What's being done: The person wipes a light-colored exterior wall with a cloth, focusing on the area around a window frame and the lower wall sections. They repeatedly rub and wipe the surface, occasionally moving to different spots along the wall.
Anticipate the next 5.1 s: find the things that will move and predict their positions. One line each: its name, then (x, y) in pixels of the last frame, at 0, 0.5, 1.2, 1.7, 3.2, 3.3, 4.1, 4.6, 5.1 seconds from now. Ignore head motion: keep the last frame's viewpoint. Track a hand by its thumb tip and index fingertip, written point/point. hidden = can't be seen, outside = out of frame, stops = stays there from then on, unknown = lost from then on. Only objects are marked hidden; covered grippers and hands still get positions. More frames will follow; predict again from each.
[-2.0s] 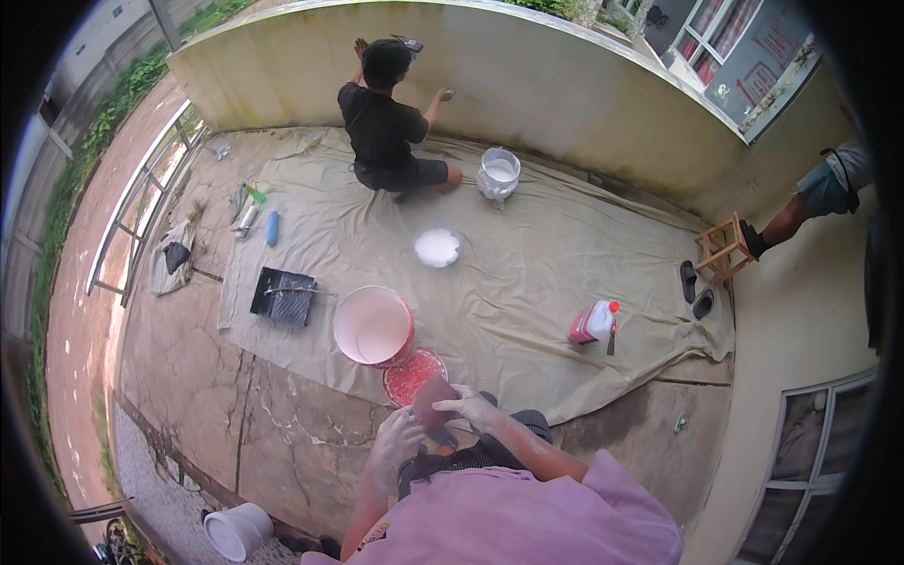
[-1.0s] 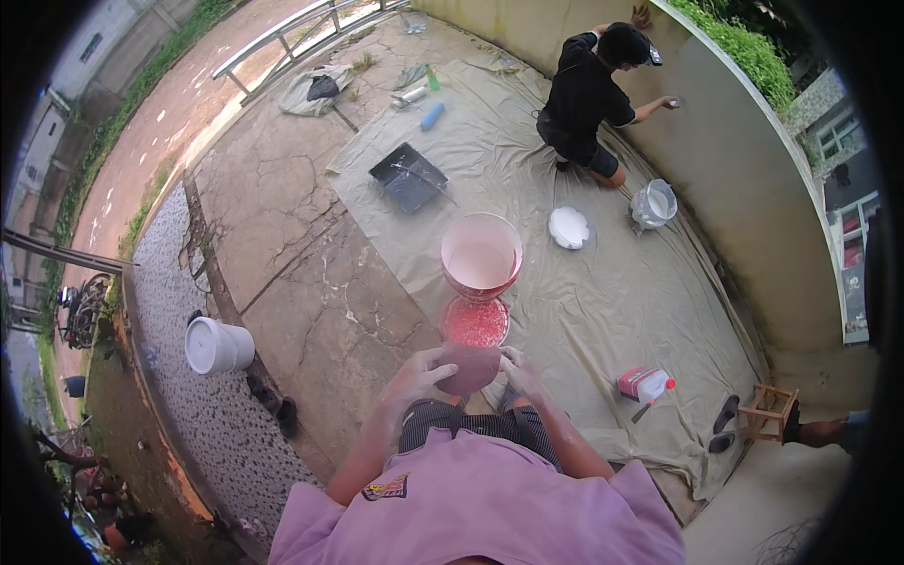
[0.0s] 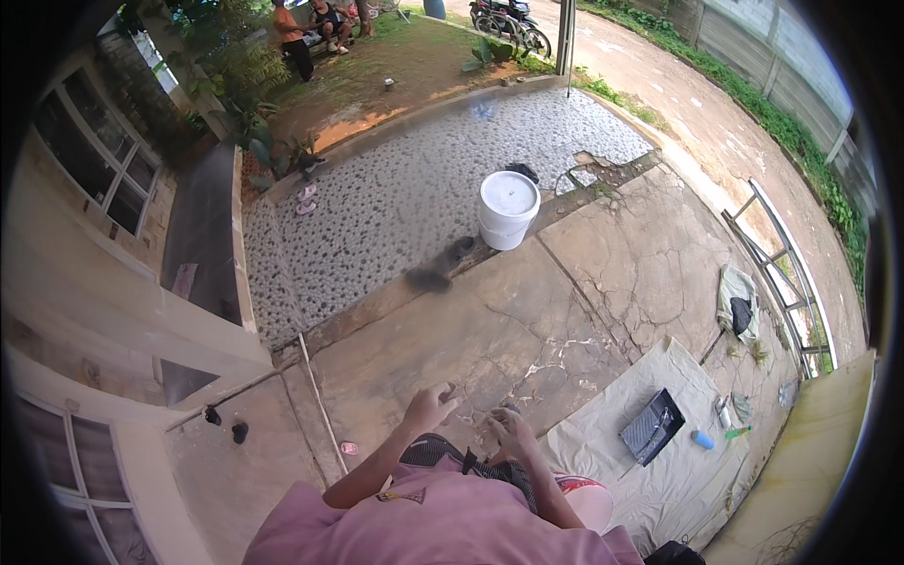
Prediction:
reddish-brown sandpaper sheet: (482, 420) (499, 363) (413, 353) (288, 361) (169, 361) (170, 357) (173, 392) (232, 458) (330, 477)
left hand: (459, 404)/(451, 398) (489, 361)/(479, 361) (434, 525)/(442, 531) (313, 470)/(315, 474) (169, 377)/(174, 375) (176, 387)/(179, 385) (182, 418)/(185, 420) (224, 410)/(227, 411) (264, 396)/(265, 398)
right hand: (493, 421)/(496, 411) (528, 369)/(506, 362) (421, 346)/(411, 344) (286, 355)/(286, 355) (167, 362)/(173, 357) (168, 359)/(173, 353) (171, 397)/(176, 388) (233, 465)/(244, 460) (335, 482)/(348, 481)

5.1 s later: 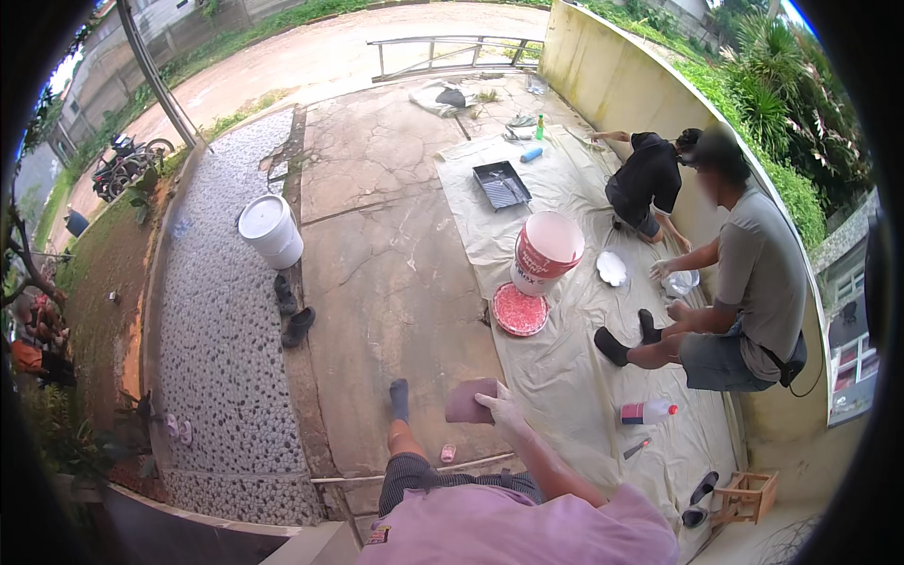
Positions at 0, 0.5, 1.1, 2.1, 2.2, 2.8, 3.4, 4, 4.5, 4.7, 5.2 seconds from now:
reddish-brown sandpaper sheet: (470, 401) (430, 225) (480, 113) (521, 86) (523, 85) (508, 76) (492, 76) (488, 69) (491, 69) (508, 65) (520, 49)
gray-green cloth: (521, 120) (521, 120) (521, 120) (521, 120) (521, 120) (521, 120) (527, 123) (520, 86) (519, 68) (512, 65) hidden
left hand: (372, 515)/(375, 517) (306, 262)/(307, 265) (361, 194)/(361, 197) (499, 72)/(496, 74) (501, 74)/(498, 77) (514, 107)/(512, 109) (517, 121)/(519, 124) (524, 86)/(525, 88) (520, 63)/(518, 66) (514, 61)/(512, 64) (521, 46)/(520, 52)
right hand: (475, 393)/(475, 381) (434, 218)/(432, 218) (489, 113)/(489, 114) (526, 86)/(527, 89) (528, 85)/(529, 89) (509, 76)/(509, 80) (493, 76)/(492, 80) (485, 67)/(487, 73) (493, 67)/(494, 73) (512, 64)/(513, 69) (523, 49)/(525, 53)

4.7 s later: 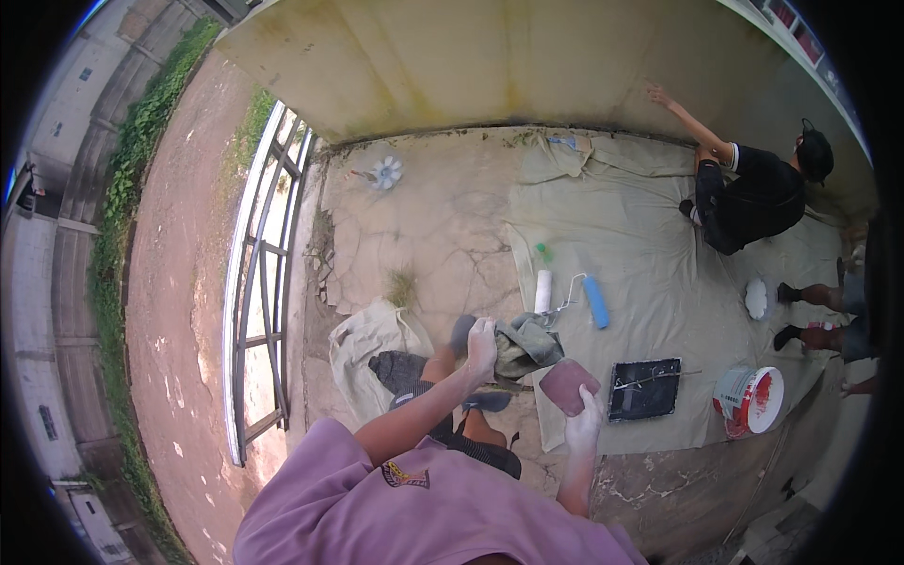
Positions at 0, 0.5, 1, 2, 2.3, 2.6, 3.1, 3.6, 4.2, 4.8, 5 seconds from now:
reddish-brown sandpaper sheet: (568, 386) (478, 294) (411, 187) (320, 199) (281, 246) (275, 231) (330, 187) (380, 243) (519, 395) (620, 468) (667, 489)
gray-green cloth: (525, 345) hidden hidden (382, 162) (347, 159) (335, 159) (362, 202) (425, 274) (555, 420) outside outside
left hand: (492, 317)/(499, 323) (467, 284)/(475, 290) (391, 183)/(412, 185) (314, 197)/(316, 197) (279, 242)/(280, 243) (275, 227)/(274, 226) (325, 185)/(335, 181) (410, 237)/(413, 244) (558, 415)/(559, 409) (647, 478)/(642, 463) (688, 497)/(685, 483)
right hand: (585, 387)/(583, 377) (489, 289)/(494, 280) (428, 243)/(442, 215) (389, 158)/(398, 158) (353, 150)/(367, 146) (341, 151)/(351, 150) (370, 193)/(383, 197) (432, 282)/(447, 282) (558, 433)/(570, 425) outside outside

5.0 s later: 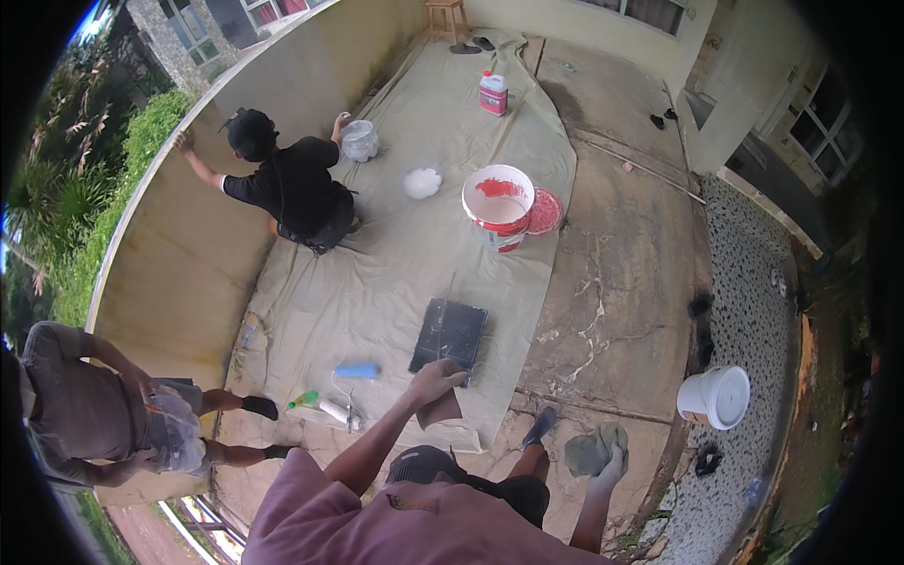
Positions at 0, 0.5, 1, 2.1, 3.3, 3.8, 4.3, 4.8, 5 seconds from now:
reddish-brown sandpaper sheet: (438, 407) (496, 440) (601, 260) (634, 162) outside outside outside outside outside
gray-green cloth: (593, 451) (678, 283) (686, 180) (643, 50) outside outside outside outside outside
left hand: (465, 377)/(458, 373) (507, 425)/(488, 432) (598, 237)/(588, 244) (623, 152)/(620, 161) outside outside outside outside outside
right hand: (617, 443)/(620, 435) (692, 269)/(686, 264) (697, 168)/(687, 172) (643, 45)/(639, 48) outside outside outside outside outside

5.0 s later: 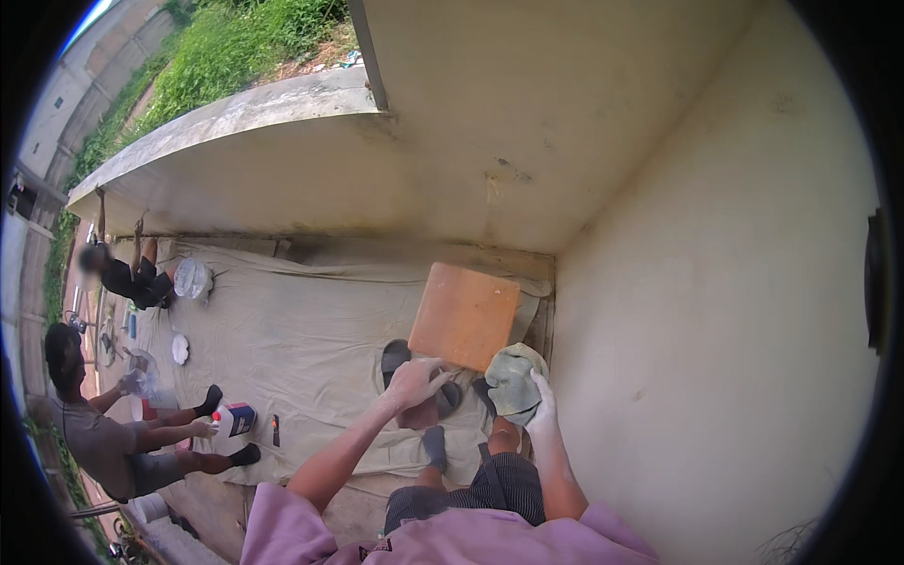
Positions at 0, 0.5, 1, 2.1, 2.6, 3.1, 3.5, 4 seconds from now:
reddish-brown sandpaper sheet: (418, 412) hidden hidden hidden (467, 231) (472, 282) (478, 276) (494, 239)
gray-green cloth: (514, 381) (518, 264) (487, 246) hidden (480, 216) (483, 229) (484, 236) hidden
left hand: (448, 377)/(443, 372) (486, 221)/(492, 205) (491, 203)/(493, 199) (500, 200)/(497, 197) (477, 197)/(470, 187) (473, 247)/(467, 246) (476, 238)/(473, 239) (503, 199)/(492, 217)
right hand: (536, 372)/(524, 363) (517, 259)/(519, 250) (486, 239)/(487, 233) (469, 218)/(470, 218) (473, 213)/(478, 214) (469, 225)/(478, 222) (488, 222)/(494, 221) (479, 220)/(485, 222)

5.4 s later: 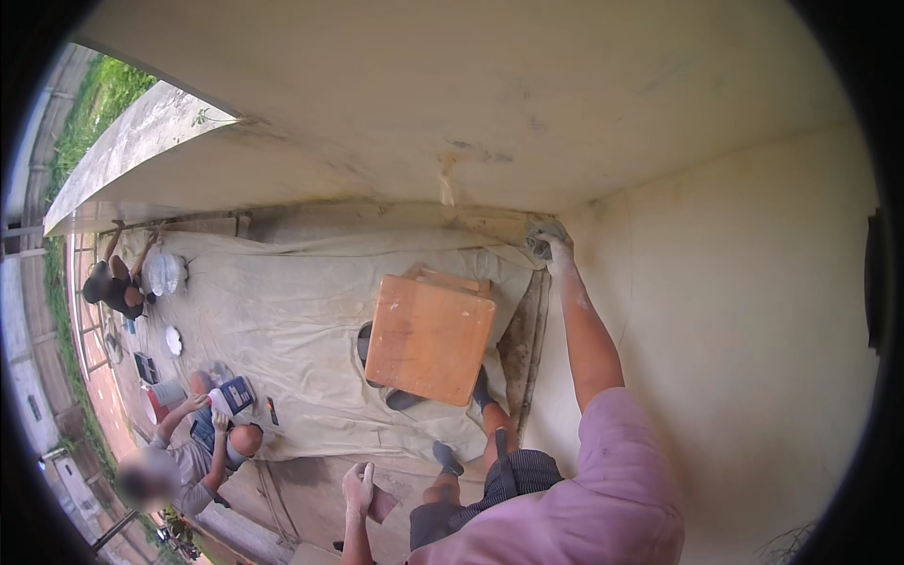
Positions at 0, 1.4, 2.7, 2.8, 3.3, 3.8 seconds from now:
reddish-brown sandpaper sheet: (379, 503) (378, 545) (445, 363) stops
gray-green cloth: (544, 240) (568, 231) (556, 386) (556, 390) (511, 512) (459, 548)
left hand: (370, 465)/(367, 465) (354, 513)/(354, 513) (384, 417)/(373, 404) (378, 426)/(368, 413) (315, 449)/(312, 442) (370, 495)/(369, 486)
right hand: (539, 234)/(544, 224) (594, 214)/(580, 211) (587, 378)/(571, 365) (588, 386)/(572, 371) (536, 528)/(532, 508) (476, 557)/(472, 543)

